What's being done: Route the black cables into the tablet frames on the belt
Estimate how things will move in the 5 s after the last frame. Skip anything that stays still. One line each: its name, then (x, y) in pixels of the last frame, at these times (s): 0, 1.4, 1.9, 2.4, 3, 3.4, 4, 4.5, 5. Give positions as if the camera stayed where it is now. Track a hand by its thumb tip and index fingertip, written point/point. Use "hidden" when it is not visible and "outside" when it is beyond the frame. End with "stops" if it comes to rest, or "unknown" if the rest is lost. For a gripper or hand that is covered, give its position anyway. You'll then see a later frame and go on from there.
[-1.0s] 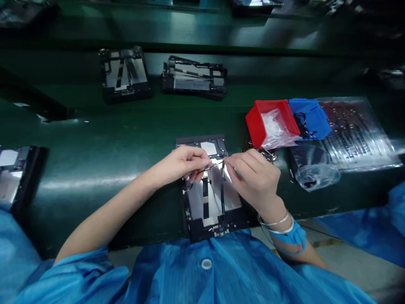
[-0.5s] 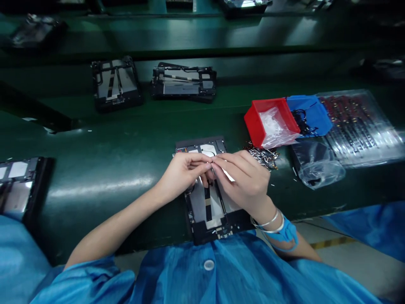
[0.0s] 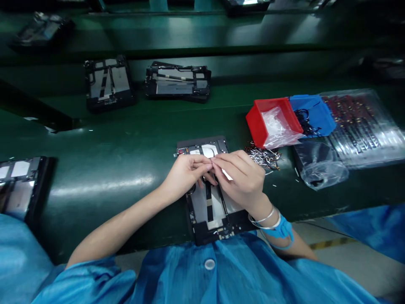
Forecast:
black tablet frame with silver plate: (178, 82) hidden (184, 81) (185, 72) (187, 57) (196, 168) (209, 191) stops
thin black cable: (212, 163) (235, 144) (239, 146) (237, 143) (241, 141) (292, 138) (193, 191) (186, 193) (187, 191)
right hand: (218, 164)/(213, 165) (245, 147)/(235, 144) (249, 148)/(238, 146) (248, 146)/(238, 143) (251, 144)/(239, 142) (292, 136)/(294, 128) (188, 184)/(183, 173) (180, 183)/(179, 176) (186, 178)/(187, 181)

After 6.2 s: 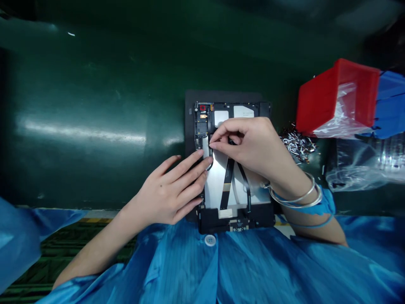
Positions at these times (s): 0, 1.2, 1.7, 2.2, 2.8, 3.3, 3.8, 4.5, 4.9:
black tablet frame with silver plate: (232, 165) (236, 168) (251, 145) (238, 40) outside stops
thin black cable: (211, 155) (226, 166) (255, 135) outside outside hidden hidden hidden hidden
thin black cable: hidden hidden hidden (247, 150) (227, 143) (294, 127) (289, 133) (287, 136) (296, 132)
left hand: (200, 197)/(212, 179) (199, 198)/(194, 169) (200, 201)/(189, 150) unknown
right hand: (213, 142)/(210, 147) (262, 177)/(260, 160) (267, 160)/(259, 135) (259, 153)/(251, 155) (236, 152)/(234, 156) (296, 139)/(284, 139) (305, 140)/(290, 133) (303, 138)/(290, 139) (312, 132)/(301, 134)

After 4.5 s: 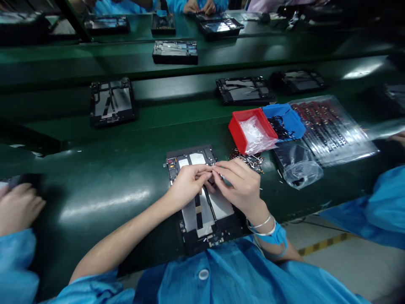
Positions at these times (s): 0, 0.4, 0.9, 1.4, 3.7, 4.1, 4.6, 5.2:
black tablet frame with silver plate: (244, 89) (244, 89) (244, 89) (244, 89) (199, 94) (184, 193) (199, 194) (199, 194)
thin black cable: (212, 170) (215, 166) (218, 167) (217, 181) (258, 164) (244, 171) (177, 201) (178, 200)
left hand: (213, 174)/(221, 173) (212, 175)/(220, 168) (211, 177)/(220, 171) (221, 182)/(226, 155) (192, 101)/(184, 105) (177, 238)/(170, 238) (160, 252)/(171, 255) (164, 228)/(174, 210)
right hand: (216, 170)/(212, 172) (220, 165)/(215, 168) (228, 162)/(223, 167) (217, 184)/(217, 183) (258, 161)/(260, 162) (240, 167)/(247, 161) (173, 197)/(180, 189) (176, 196)/(177, 194)

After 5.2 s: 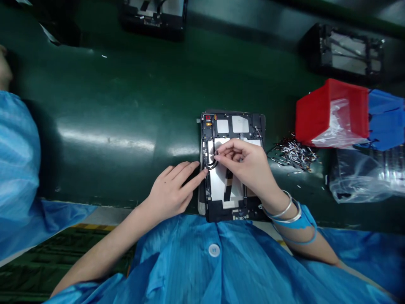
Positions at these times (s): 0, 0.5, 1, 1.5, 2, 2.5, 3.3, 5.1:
black tablet frame with silver plate: (347, 52) (347, 52) (347, 52) (347, 52) (347, 52) (347, 52) (347, 52) (304, 12)
thin black cable: (215, 162) (214, 162) (216, 157) (215, 155) (215, 151) (216, 151) (220, 155) hidden
left hand: (189, 183)/(206, 171) (191, 181)/(205, 170) (195, 181)/(207, 171) (196, 179)/(213, 168) (199, 181)/(213, 171) (199, 180)/(214, 171) (200, 174)/(207, 145) outside
right hand: (214, 156)/(216, 155) (214, 156)/(214, 156) (245, 137)/(241, 138) (216, 140)/(216, 136) (212, 139)/(214, 141) (213, 140)/(215, 142) (271, 170)/(272, 162) (374, 135)/(365, 134)

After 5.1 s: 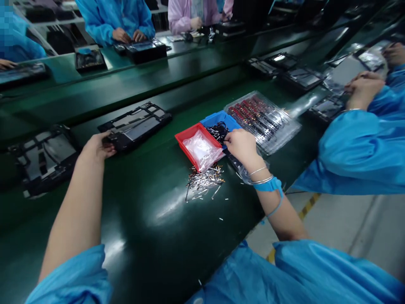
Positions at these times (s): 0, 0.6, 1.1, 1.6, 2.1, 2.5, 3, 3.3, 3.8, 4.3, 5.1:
black tablet frame with silver plate: (135, 125) (127, 198) (163, 234) stops
thin black cable: (223, 139) (241, 134) (171, 240) (163, 233) (166, 222) (162, 220) (163, 216) (172, 211) (164, 221) (134, 261) (134, 249)
left hand: (115, 129)/(106, 131) (128, 232)/(128, 231) outside (167, 236)/(177, 237) (165, 230)/(179, 232) (171, 223)/(181, 228) (168, 226)/(183, 220) (167, 224)/(181, 214) (167, 228)/(182, 216) (139, 270)/(149, 273) (123, 289)/(134, 261)
right hand: (227, 141)/(225, 142) (244, 135)/(239, 135) (182, 240)/(170, 257) (174, 230)/(160, 239) (168, 225)/(163, 232) (167, 223)/(160, 231) (166, 224)/(162, 229) (178, 196)/(174, 200) (166, 224)/(159, 228) (136, 267)/(141, 262) (131, 243)/(130, 240)

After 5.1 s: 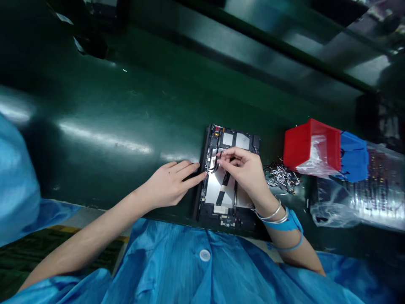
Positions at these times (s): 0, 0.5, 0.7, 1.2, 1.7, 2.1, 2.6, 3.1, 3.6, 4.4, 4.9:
black tablet frame with silver plate: (229, 177) (229, 177) (229, 177) (229, 177) (229, 177) (229, 177) (229, 177) (229, 178) (235, 96) (289, 71) (289, 71)
thin black cable: (215, 166) (216, 165) (217, 164) (217, 161) (218, 157) (218, 157) (219, 157) (214, 160) (229, 75) hidden hidden
left hand: (189, 181)/(205, 173) (187, 179)/(204, 174) (191, 180)/(204, 175) (196, 183)/(212, 174) (200, 186)/(214, 176) (201, 186)/(216, 177) (205, 176)/(218, 171) (197, 199)/(207, 175) (211, 102)/(207, 80) (259, 151)/(276, 142) (273, 188)/(285, 172)
right hand: (218, 161)/(216, 158) (221, 156)/(220, 156) (221, 155)/(222, 156) (220, 148)/(222, 149) (220, 147)/(221, 149) (220, 148)/(221, 149) (223, 148)/(221, 146) (245, 196)/(248, 187) (288, 194)/(281, 193) (300, 213)/(293, 209) (292, 197)/(285, 199)

